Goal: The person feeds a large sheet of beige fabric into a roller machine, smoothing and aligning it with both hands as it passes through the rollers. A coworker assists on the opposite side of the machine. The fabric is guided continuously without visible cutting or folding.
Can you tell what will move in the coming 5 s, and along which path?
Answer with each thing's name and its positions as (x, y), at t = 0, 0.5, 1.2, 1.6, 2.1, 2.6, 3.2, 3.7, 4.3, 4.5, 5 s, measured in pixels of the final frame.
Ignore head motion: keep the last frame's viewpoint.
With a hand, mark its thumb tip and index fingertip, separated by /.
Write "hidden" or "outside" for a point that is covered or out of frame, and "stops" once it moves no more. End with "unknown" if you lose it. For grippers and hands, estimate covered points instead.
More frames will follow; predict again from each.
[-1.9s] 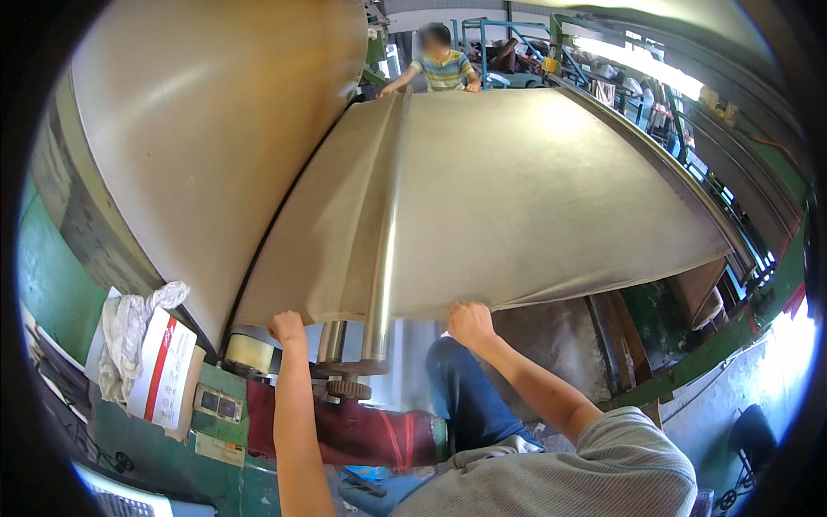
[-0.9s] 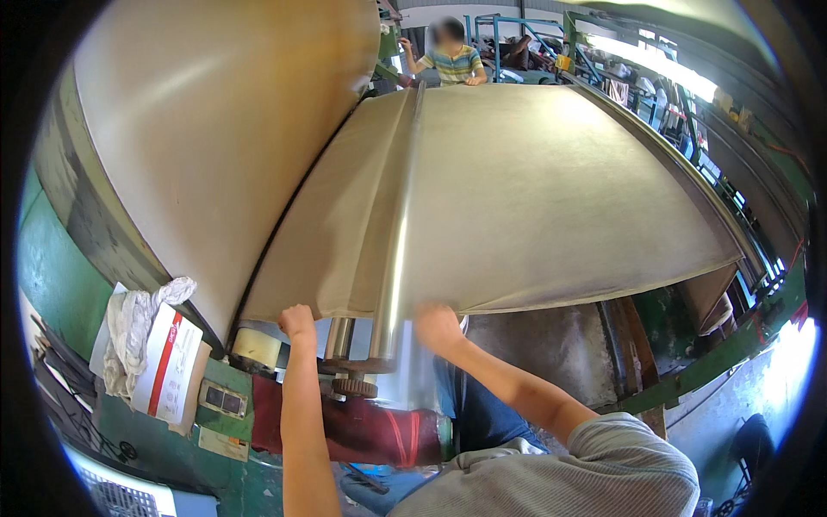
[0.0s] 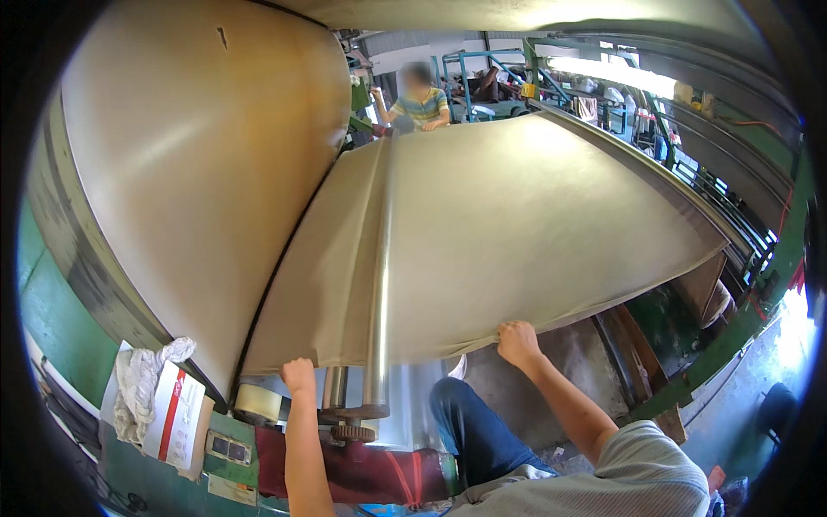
large beige fabric sheet: (472, 239) (472, 239) (422, 254) (435, 267) (439, 271) (437, 262) (426, 264) (461, 256) (486, 250) (489, 245) (495, 245)
left hand: (303, 368)/(304, 373) (310, 362)/(312, 367) (302, 371)/(305, 374) (303, 368)/(305, 371) (310, 363)/(311, 367) (310, 362)/(311, 366) (308, 365)/(310, 369) (295, 361)/(297, 366) (298, 364)/(296, 369) (283, 372)/(283, 376) (285, 366)/(285, 371)
right hand: (506, 339)/(505, 336) (464, 351)/(465, 348) (515, 306)/(511, 302) (493, 352)/(490, 349) (445, 359)/(444, 358) (407, 362)/(405, 358) (530, 322)/(527, 321) (478, 352)/(478, 348) (421, 361)/(421, 354) (482, 329)/(483, 320) (484, 342)/(485, 339)

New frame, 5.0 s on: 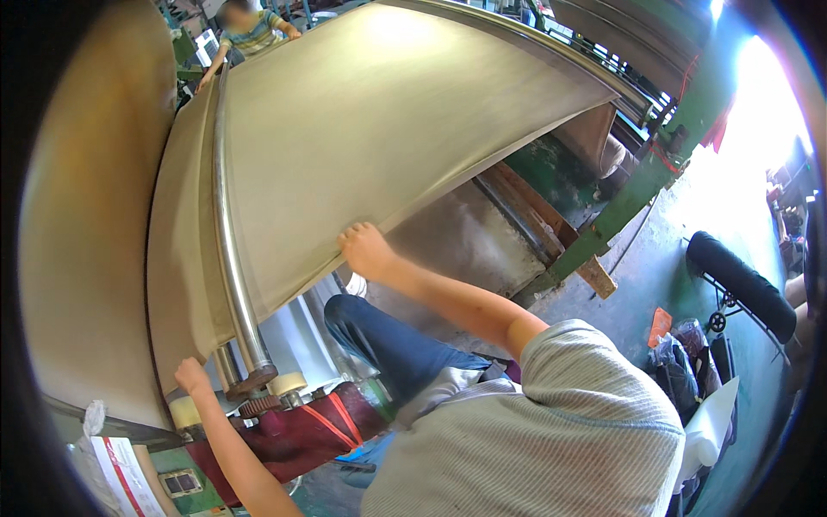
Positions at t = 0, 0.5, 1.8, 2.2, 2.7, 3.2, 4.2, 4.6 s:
large beige fabric sheet: (329, 142) (323, 154) (259, 188) (252, 182) (250, 173) (253, 177) (259, 178) (271, 176)
left hand: (189, 364)/(192, 368) (196, 352)/(200, 356) (204, 365)/(208, 366) (210, 344)/(213, 345) (206, 327)/(209, 331) (205, 337)/(208, 338) (206, 354)/(210, 359) (202, 352)/(206, 355)
right hand: (348, 251)/(349, 247) (314, 283)/(312, 277) (357, 246)/(354, 245) (322, 268)/(320, 267) (285, 299)/(283, 299) (382, 215)/(379, 217) (293, 293)/(292, 293) (302, 280)/(294, 275)

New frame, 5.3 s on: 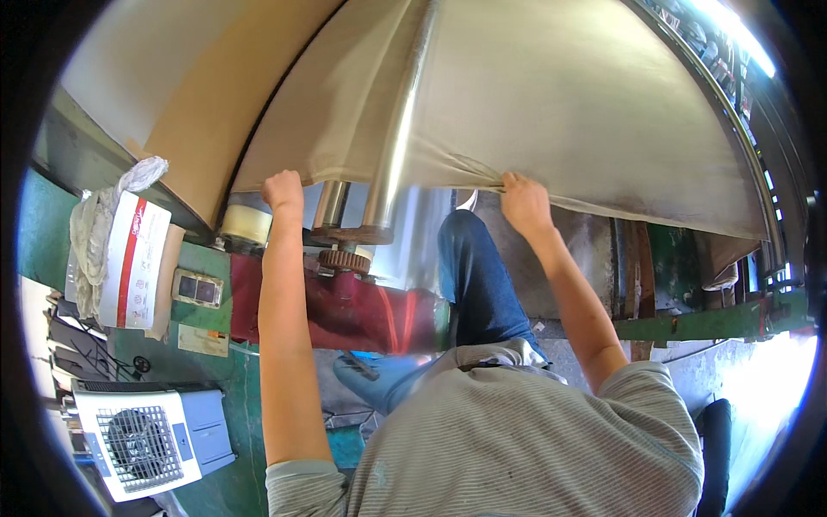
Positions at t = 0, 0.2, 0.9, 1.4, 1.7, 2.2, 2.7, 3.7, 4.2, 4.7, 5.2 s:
large beige fabric sheet: (491, 90) (488, 91) (458, 88) (469, 97) (455, 92) (449, 97) (456, 94) (458, 102) (458, 103) (456, 97) (463, 69)
left hand: (287, 185)/(289, 190) (300, 169)/(301, 174) (304, 174)/(306, 176) (314, 173)/(315, 170) (299, 185)/(299, 182) (299, 177)/(301, 176) (304, 165)/(305, 167) (310, 154)/(310, 156) (309, 160)/(311, 163) (298, 180)/(298, 182) (279, 171)/(268, 179)
right hand: (510, 189)/(511, 185) (486, 193)/(486, 190) (461, 176)/(462, 166) (539, 181)/(537, 179) (507, 180)/(504, 175) (445, 171)/(441, 165) (560, 153)/(559, 147) (454, 173)/(451, 168) (548, 155)/(547, 148) (505, 190)/(504, 185) (453, 183)/(454, 181)

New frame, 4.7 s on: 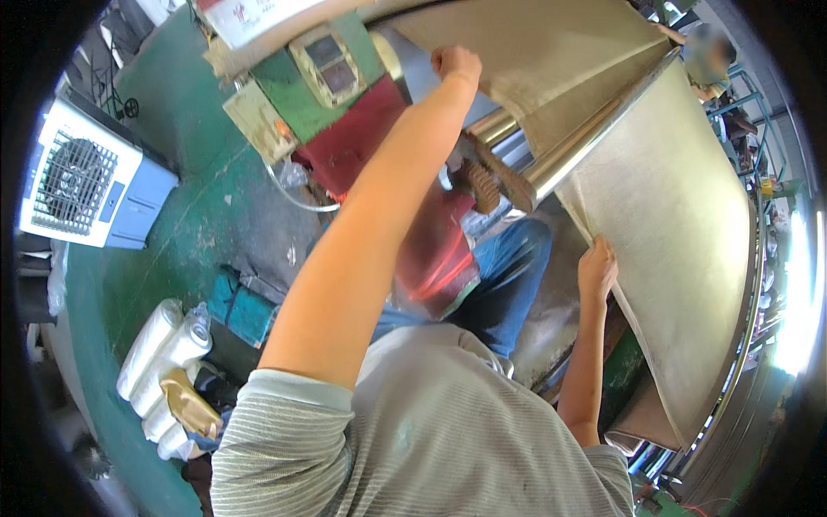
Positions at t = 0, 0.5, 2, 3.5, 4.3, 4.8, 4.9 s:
large beige fabric sheet: (640, 162) (657, 149) (671, 181) (672, 184) (668, 173) (671, 176) (673, 181)
left hand: (457, 74)/(454, 75) (446, 50)/(426, 46) (444, 46)/(448, 43) (436, 48)/(445, 45) (441, 49)/(449, 48) (453, 52)/(461, 50) (443, 48)/(449, 46)
right hand: (596, 248)/(597, 244) (574, 207)/(574, 206) (583, 230)/(585, 228) (578, 228)/(580, 224) (638, 290)/(641, 289) (606, 271)/(606, 271) (600, 266)/(600, 265)

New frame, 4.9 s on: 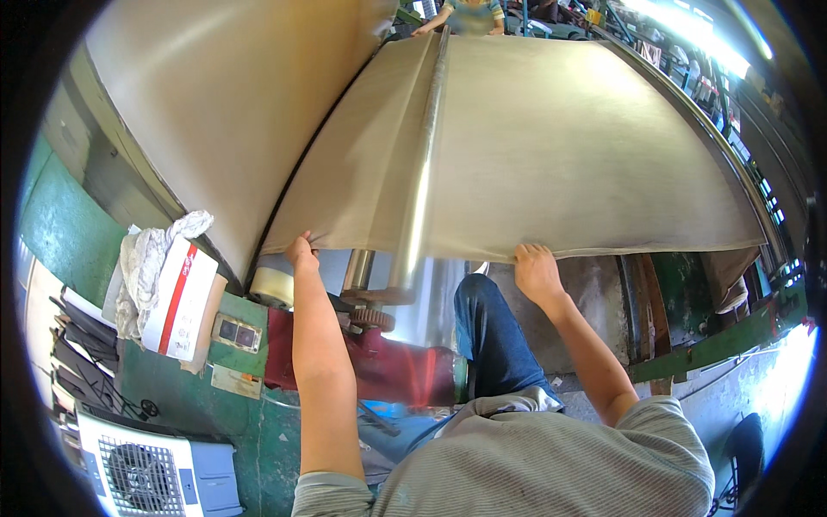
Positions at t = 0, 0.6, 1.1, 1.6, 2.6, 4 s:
right hand: (522, 259)/(523, 259) (462, 261)/(461, 258) (550, 230)/(549, 223) (520, 254)/(518, 253) (496, 238)/(492, 231) (556, 229)/(554, 222)

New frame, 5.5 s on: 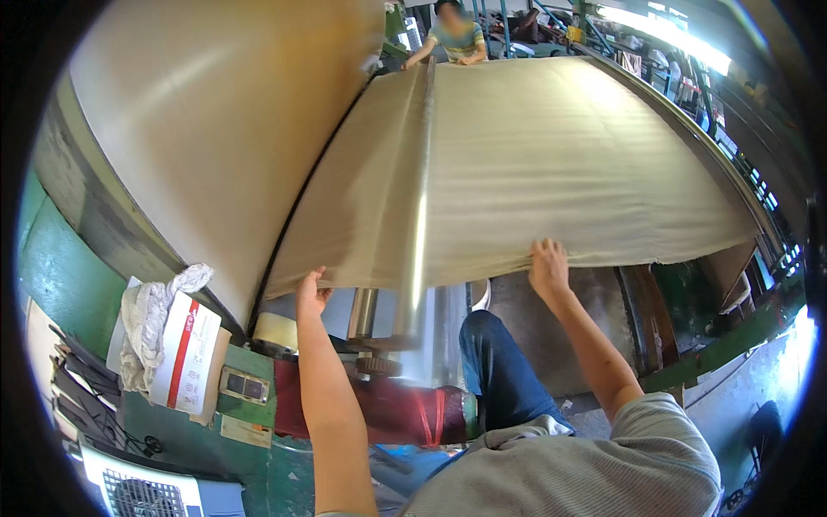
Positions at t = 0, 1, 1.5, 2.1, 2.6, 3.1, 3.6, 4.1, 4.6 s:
left hand: (316, 276)/(319, 270) (304, 281)/(302, 275) (297, 286)/(299, 278) (301, 280)/(301, 278) (301, 286)/(304, 282) (298, 286)/(301, 280) (301, 281)/(302, 277) (311, 280)/(313, 272) (310, 277)/(314, 272)
right hand: (533, 262)/(530, 257) (449, 297)/(445, 290) (533, 269)/(532, 267) (470, 302)/(470, 299) (460, 293)/(456, 284) (541, 275)/(541, 274) (492, 296)/(491, 293) (442, 298)/(442, 295) (560, 267)/(560, 266)

